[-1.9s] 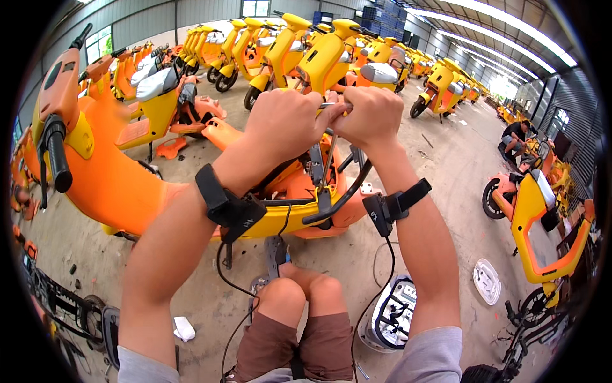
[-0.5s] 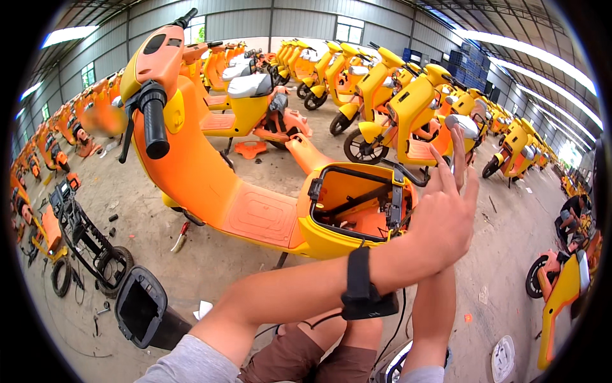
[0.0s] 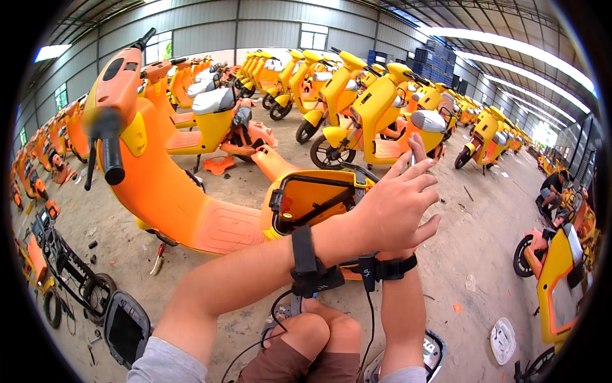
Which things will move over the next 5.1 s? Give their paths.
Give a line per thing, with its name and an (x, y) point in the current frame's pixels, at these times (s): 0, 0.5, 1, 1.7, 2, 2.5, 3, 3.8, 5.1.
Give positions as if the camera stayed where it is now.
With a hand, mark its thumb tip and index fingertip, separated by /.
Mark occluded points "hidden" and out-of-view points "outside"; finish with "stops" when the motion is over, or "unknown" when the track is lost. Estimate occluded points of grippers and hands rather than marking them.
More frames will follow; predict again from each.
metal T-handle socket wrench: (413, 161) (388, 172) (378, 178) (379, 170) (369, 167) (376, 170) (386, 181) (380, 184) (392, 199)
left hand: (434, 221)/(435, 195) (340, 201)/(350, 166) (359, 226)/(362, 221) (357, 226)/(360, 219) (355, 226)/(358, 217) (359, 232)/(362, 221) (359, 232)/(359, 223) (365, 232)/(365, 223) (368, 235)/(364, 225)
right hand: (393, 170)/(411, 147) (372, 164)/(378, 131) (371, 183)/(361, 141) (361, 214)/(372, 203) (363, 197)/(375, 187) (369, 197)/(373, 188) (379, 206)/(422, 184) (413, 194)/(415, 166) (415, 182)/(423, 157)

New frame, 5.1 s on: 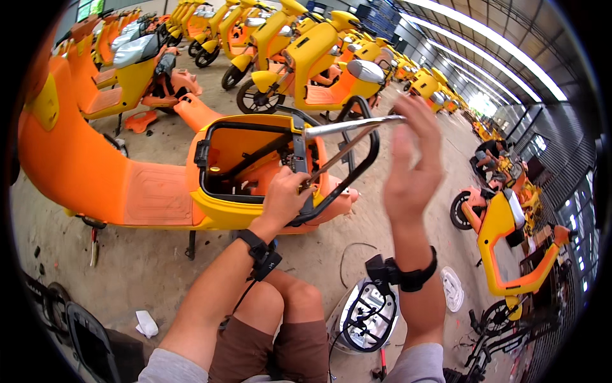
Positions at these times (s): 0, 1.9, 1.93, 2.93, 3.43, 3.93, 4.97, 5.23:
metal T-handle socket wrench: (346, 149) (338, 126) (339, 124) (341, 120) (338, 122) (353, 128) (342, 121) (342, 119)
left hand: (312, 189)/(308, 178) (309, 190)/(308, 177) (308, 190)/(308, 178) (301, 188)/(300, 176) stops
right hand: (389, 132)/(400, 104) (316, 167)/(324, 158) (316, 168)/(324, 157) (315, 163)/(332, 142) (317, 161)/(332, 136) (323, 157)/(345, 134) (313, 162)/(330, 142) (318, 164)/(340, 144)

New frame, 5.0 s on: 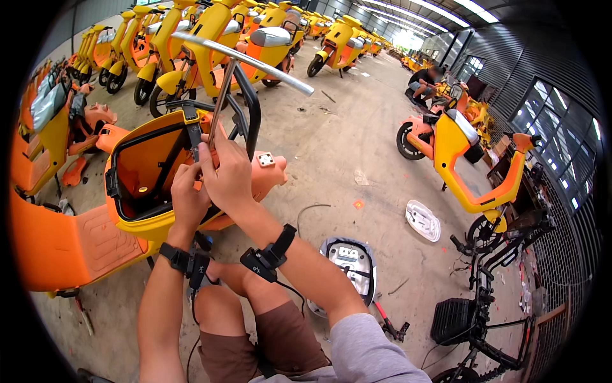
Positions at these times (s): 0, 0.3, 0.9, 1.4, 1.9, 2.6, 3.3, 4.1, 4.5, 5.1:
metal T-handle socket wrench: (223, 93) (222, 91) (206, 101) (221, 104) (221, 99) (203, 114) (226, 95) (245, 129) (343, 237) (374, 288)
left hand: (209, 178)/(206, 163) (209, 176)/(205, 162) (208, 175)/(204, 166) (211, 178)/(208, 164) (210, 175)/(204, 164) (212, 175)/(204, 170) (211, 175)/(207, 167) (175, 191)/(168, 197) (171, 191)/(166, 199) (163, 189)/(157, 197)
right hand: (202, 147)/(212, 120) (207, 147)/(221, 118) (204, 150)/(210, 127) (205, 147)/(210, 128) (207, 152)/(216, 126) (199, 155)/(204, 137) (205, 150)/(216, 126) (234, 146)/(237, 112) (357, 219)/(352, 208) (390, 263)/(378, 264)

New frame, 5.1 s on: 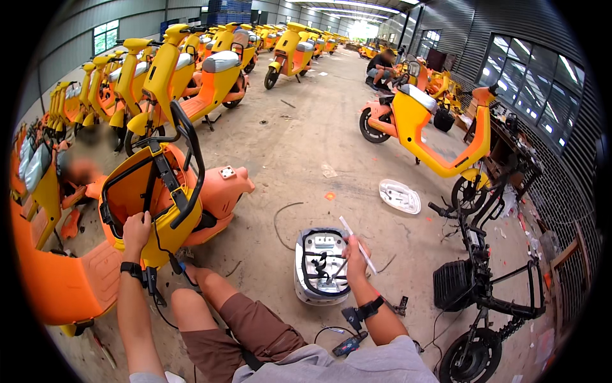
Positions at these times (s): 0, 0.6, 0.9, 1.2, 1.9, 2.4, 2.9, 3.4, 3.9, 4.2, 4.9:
metal T-handle socket wrench: (344, 263) (303, 276) (300, 295) (313, 297) (340, 321) (335, 321) (335, 323) (338, 323) (337, 318) (340, 319) (305, 295)
left hand: (147, 212)/(145, 220) (151, 213)/(148, 220) (151, 213)/(149, 223) (151, 214)/(150, 224) (152, 213)/(149, 224) (134, 215)/(129, 227) (143, 216)/(136, 227) (149, 214)/(145, 221) (151, 212)/(146, 222) (156, 213)/(153, 224) (173, 203)/(170, 191)
right hand: (353, 237)/(343, 241) (305, 268)/(298, 272) (303, 287)/(295, 284) (315, 293)/(304, 291) (343, 342)/(343, 341) (354, 327)/(356, 329) (353, 329)/(360, 328) (355, 329)/(362, 329) (354, 324)/(357, 323) (344, 322)/(343, 317) (306, 299)/(309, 298)

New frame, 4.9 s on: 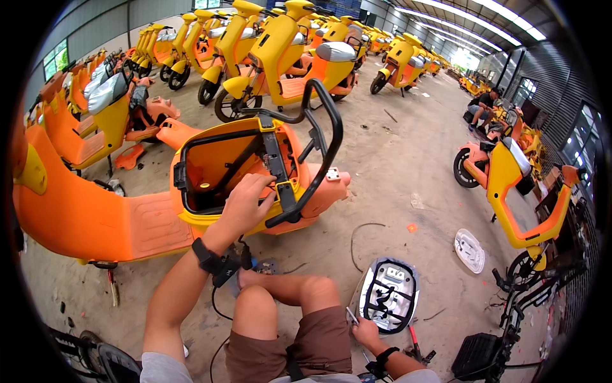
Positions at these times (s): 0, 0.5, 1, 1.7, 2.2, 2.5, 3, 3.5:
metal T-handle socket wrench: (355, 321) (360, 318) (357, 312) (361, 308) stops
left hand: (272, 195)/(272, 180) (282, 192)/(278, 184) (281, 193)/(280, 185) (282, 189)/(277, 182) (275, 180)/(273, 174) (279, 191)/(281, 181) stops
right hand: (354, 325)/(356, 324) (357, 323)/(359, 324) (355, 316)/(358, 319) stops

